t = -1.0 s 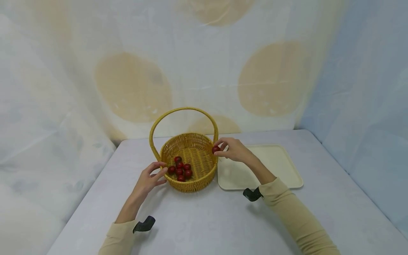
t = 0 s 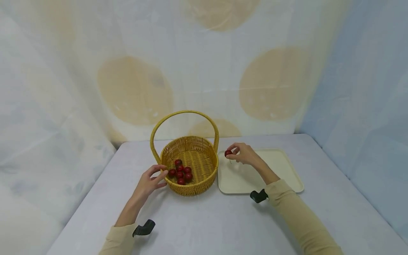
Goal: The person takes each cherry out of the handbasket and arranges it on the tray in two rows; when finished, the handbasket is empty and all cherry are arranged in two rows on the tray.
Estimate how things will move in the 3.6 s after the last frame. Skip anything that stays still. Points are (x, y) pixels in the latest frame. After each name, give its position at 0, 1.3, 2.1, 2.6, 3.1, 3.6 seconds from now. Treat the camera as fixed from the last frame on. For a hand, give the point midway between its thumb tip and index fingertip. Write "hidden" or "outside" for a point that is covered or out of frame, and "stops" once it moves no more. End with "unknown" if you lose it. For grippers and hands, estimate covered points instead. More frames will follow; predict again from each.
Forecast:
right hand: (228, 154) (227, 154) (227, 153) (228, 151) (222, 153) (209, 155)

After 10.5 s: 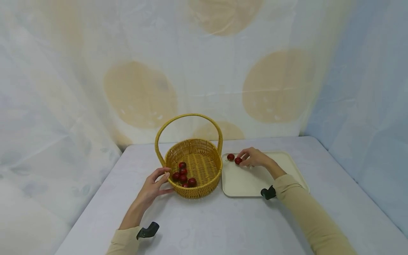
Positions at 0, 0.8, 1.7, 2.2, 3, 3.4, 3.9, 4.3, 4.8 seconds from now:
right hand: (240, 161) (240, 159) (238, 160) (239, 159) (238, 157) (238, 156) (237, 151) (231, 151) (217, 156)

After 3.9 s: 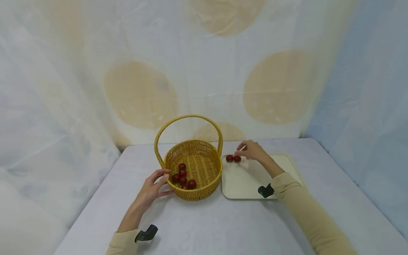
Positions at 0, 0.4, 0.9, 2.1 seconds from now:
right hand: (237, 152) (231, 153) (217, 158) (192, 177)

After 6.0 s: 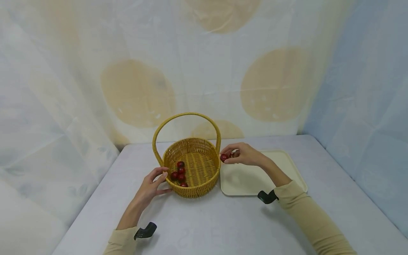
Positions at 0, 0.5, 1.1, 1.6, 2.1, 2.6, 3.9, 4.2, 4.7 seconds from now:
dark red cherry: (224, 157) (237, 155) (244, 151) (243, 151) (243, 152) (244, 154) (243, 155) (243, 155) hidden
right hand: (224, 159) (236, 155) (243, 152) (243, 151) (243, 152) (243, 153) (243, 145) (240, 147) (226, 153)

